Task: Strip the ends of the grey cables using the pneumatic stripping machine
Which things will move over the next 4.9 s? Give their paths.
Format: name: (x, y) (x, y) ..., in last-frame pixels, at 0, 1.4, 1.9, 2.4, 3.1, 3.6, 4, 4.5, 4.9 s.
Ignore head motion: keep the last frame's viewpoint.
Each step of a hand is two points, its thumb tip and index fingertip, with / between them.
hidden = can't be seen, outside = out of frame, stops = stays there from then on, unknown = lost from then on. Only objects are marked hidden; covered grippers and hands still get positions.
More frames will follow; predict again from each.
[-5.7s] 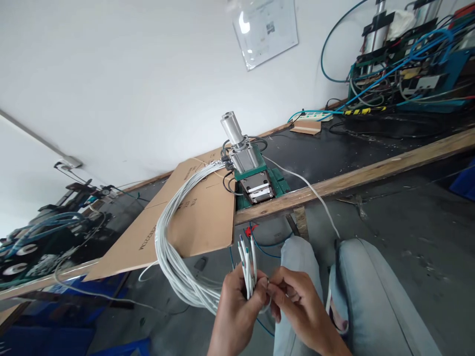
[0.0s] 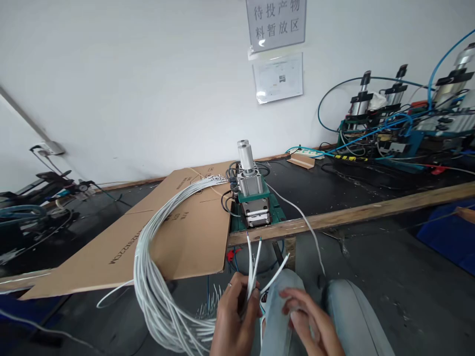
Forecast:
bunch of grey cables: (252, 277) (240, 318) (234, 322) (239, 319) (232, 319) (226, 317) (231, 317) (235, 317) (244, 314)
left hand: (256, 284)/(260, 298) (259, 329)/(263, 337) (255, 329)/(255, 343) (256, 341)/(258, 349) (254, 318)/(250, 336) (246, 317)/(244, 337) (254, 330)/(253, 343) (257, 329)/(258, 348) (251, 343)/(257, 351)

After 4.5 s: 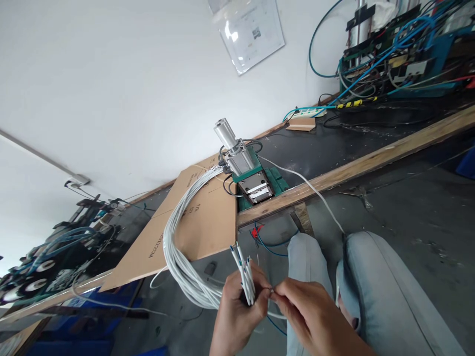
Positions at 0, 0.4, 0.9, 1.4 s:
left hand: (268, 285)/(269, 299) (266, 296)/(270, 301) (267, 278)/(266, 299) (256, 279)/(261, 294)
right hand: (276, 294)/(283, 316) (289, 299)/(286, 323) (269, 291)/(277, 315) (261, 290)/(268, 315)

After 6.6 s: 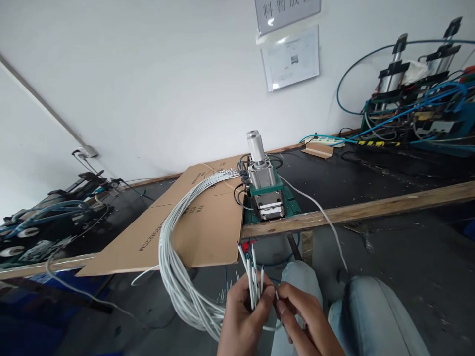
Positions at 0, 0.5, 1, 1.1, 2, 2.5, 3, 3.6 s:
bunch of grey cables: (255, 283) (255, 294) (253, 292) (251, 291) (259, 300) (253, 294) (248, 296) (258, 295)
left hand: (274, 284)/(271, 299) (274, 298)/(270, 317) (276, 297)/(271, 319) (275, 297)/(268, 318) (272, 330)/(273, 327) (273, 302)/(268, 319) (271, 304)/(265, 316) (271, 323)/(270, 328)
right hand: (281, 307)/(272, 313) (277, 315)/(279, 333) (275, 312)/(282, 338) (275, 312)/(278, 335) (281, 332)/(284, 355) (273, 318)/(275, 337) (271, 321)/(273, 339) (277, 326)/(284, 350)

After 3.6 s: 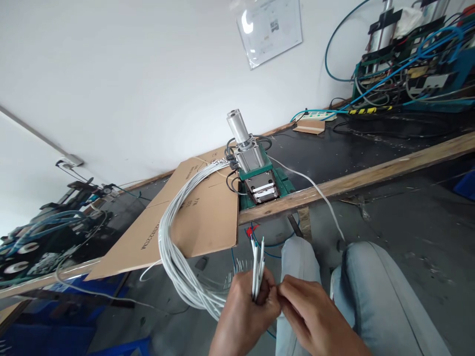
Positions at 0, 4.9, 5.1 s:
bunch of grey cables: (258, 272) (251, 246) (265, 247)
left hand: (272, 295)/(270, 299) (256, 256)/(264, 266) (269, 259)/(275, 269)

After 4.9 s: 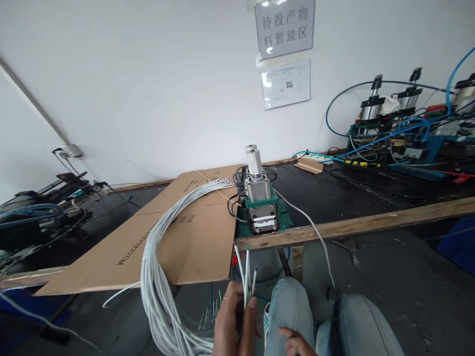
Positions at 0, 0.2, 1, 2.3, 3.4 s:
bunch of grey cables: (247, 282) (261, 285) (232, 315) (237, 320) (229, 329)
left hand: (252, 294)/(257, 309) (266, 301)/(268, 314) (265, 315)/(264, 326) (268, 328)/(260, 352) (264, 333)/(254, 345)

